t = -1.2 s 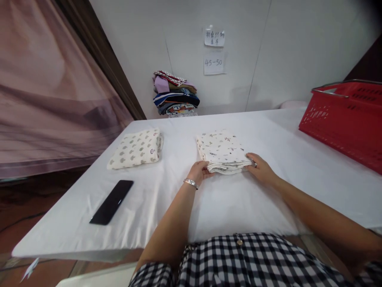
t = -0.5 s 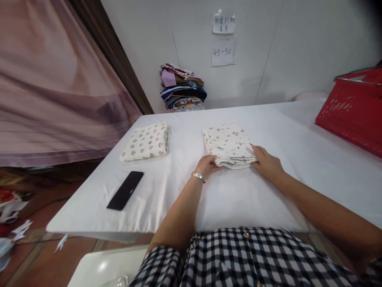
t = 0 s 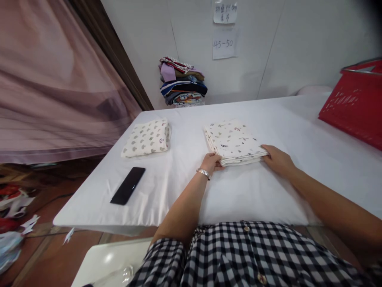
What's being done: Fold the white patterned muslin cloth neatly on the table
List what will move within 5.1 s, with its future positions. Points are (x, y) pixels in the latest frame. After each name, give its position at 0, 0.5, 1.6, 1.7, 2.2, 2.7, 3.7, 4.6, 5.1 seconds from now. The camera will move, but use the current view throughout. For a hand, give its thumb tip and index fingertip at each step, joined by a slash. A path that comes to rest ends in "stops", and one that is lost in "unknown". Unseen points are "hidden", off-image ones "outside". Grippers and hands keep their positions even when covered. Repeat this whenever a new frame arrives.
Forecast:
white patterned muslin cloth: (233, 142) (234, 141) (233, 143) (233, 144) (233, 145) (237, 147) (233, 147) (238, 147) (249, 142)
left hand: (222, 157)/(220, 157) (222, 156)/(221, 156) (221, 159)/(218, 155) (220, 161)/(214, 155) (219, 164)/(212, 155) (224, 167)/(215, 156) (224, 168)/(217, 153) (223, 168)/(216, 152) (237, 160)/(225, 148)

